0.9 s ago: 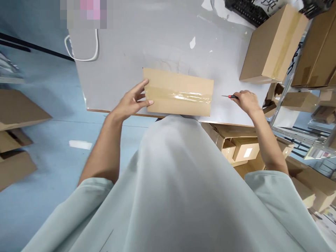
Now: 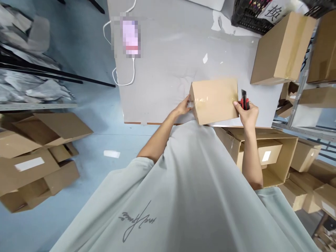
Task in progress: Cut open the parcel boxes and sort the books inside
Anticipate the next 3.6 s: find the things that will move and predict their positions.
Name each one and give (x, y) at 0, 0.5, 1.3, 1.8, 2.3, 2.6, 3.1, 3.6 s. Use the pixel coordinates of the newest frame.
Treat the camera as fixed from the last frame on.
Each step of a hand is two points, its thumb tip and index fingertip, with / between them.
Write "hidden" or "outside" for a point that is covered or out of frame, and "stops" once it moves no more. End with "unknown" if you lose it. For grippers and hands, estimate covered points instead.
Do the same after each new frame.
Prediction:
red and black utility knife: (245, 102) (227, 105) (196, 110) (223, 121) (245, 111) (240, 107) (238, 104) (237, 110)
left hand: (196, 106)/(195, 92) (195, 91)/(196, 83) (196, 92)/(197, 84) (194, 90)/(195, 82) (234, 107)/(235, 100) (230, 107)/(232, 100) (231, 107)/(232, 100) (231, 105)/(231, 103)

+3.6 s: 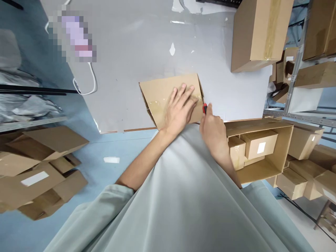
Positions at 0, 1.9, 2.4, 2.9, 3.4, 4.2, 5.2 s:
small taped cardboard parcel box: (171, 99) (172, 96) (171, 96) (169, 93) (164, 92) (165, 92) (166, 95)
red and black utility knife: (205, 109) (209, 99) (214, 103) stops
yellow and white cartoon book: hidden hidden hidden (175, 96) (175, 96) (183, 97) hidden
left hand: (196, 105)/(200, 101) (138, 90)/(145, 94) (141, 107)/(136, 107) (139, 128)/(138, 134) (137, 119)/(138, 119) (168, 107)/(167, 107) (174, 96)/(173, 104)
right hand: (203, 117)/(209, 106) (195, 96)/(199, 99) (199, 93)/(201, 84) (190, 52)/(199, 63) (188, 71)/(193, 72) (199, 106)/(194, 104) (201, 110)/(190, 106)

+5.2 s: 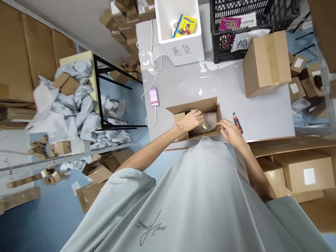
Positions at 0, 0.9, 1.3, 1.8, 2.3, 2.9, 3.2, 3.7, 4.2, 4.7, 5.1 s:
small taped cardboard parcel box: (196, 120) (187, 119) stops
yellow and white cartoon book: hidden (180, 112) (179, 114) (168, 110) (179, 120) (176, 113) (184, 116) (184, 121) (176, 109) (183, 123) (182, 120)
left hand: (202, 119)/(201, 126) (168, 141)/(166, 121) (172, 144)/(164, 120) (160, 123)/(170, 117) (154, 124)/(172, 124) (168, 130)/(179, 121) (160, 124)/(172, 123) (168, 131)/(175, 129) (175, 134)/(179, 129) (158, 129)/(169, 125) (164, 132)/(171, 127)
right hand: (221, 127)/(213, 125) (185, 118)/(189, 110) (181, 116)/(184, 110) (171, 136)/(167, 124) (191, 124)/(196, 119) (180, 122)/(182, 118) (193, 122)/(193, 119) (194, 125)/(193, 122) (170, 134)/(176, 121) (186, 128)/(190, 125) (192, 121)/(197, 111)

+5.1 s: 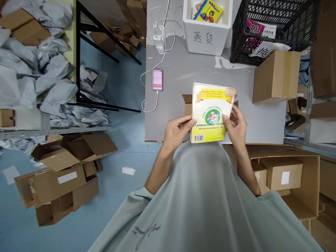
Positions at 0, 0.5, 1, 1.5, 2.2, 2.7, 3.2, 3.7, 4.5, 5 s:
small taped cardboard parcel box: (210, 114) (210, 114) (210, 114) (210, 114) (210, 114) (210, 114) (210, 114) (210, 114) (211, 114) (206, 123)
yellow and white cartoon book: (212, 113) (204, 110) (210, 109) (213, 124) (210, 111) (210, 111) (228, 104) (213, 10) (208, 8) (208, 8)
left hand: (200, 122)/(199, 118) (207, 122)/(205, 112) (195, 119)/(193, 115) (194, 121)/(189, 115) (200, 113)/(192, 113) (195, 116)/(196, 108) (224, 104)/(225, 95) (196, 6)/outside (191, 126)/(182, 118) (194, 139)/(180, 122)
right hand: (225, 116)/(227, 107) (212, 122)/(207, 118) (221, 122)/(219, 117) (228, 124)/(226, 114) (226, 114)/(227, 120) (229, 117)/(226, 112) (229, 97)/(226, 96) outside/(236, 2) (234, 121)/(232, 121) (231, 123)/(223, 123)

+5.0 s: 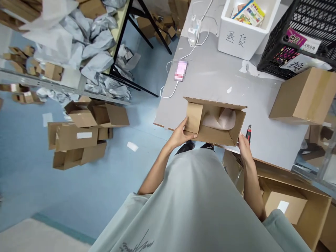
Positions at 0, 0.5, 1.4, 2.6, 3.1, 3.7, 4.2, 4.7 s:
small taped cardboard parcel box: (214, 122) (113, 142) outside outside (25, 171) (42, 164) stops
left hand: (197, 135)/(189, 116) (121, 161)/(104, 140) (0, 190)/(4, 192) outside (22, 182)/(31, 180) (27, 181)/(35, 178) outside (2, 181)/(29, 171)
right hand: (240, 131)/(231, 128) (140, 142)/(153, 131) outside/(15, 151) outside (5, 170)/(21, 165) (25, 164)/(34, 160) outside (20, 185)/(39, 180)

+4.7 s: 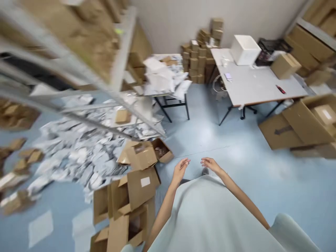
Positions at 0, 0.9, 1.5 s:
left hand: (189, 163)/(188, 161) (264, 92)/(262, 96) (299, 95)/(295, 98)
right hand: (200, 162)/(201, 162) (275, 107)/(269, 111) (310, 98)/(303, 102)

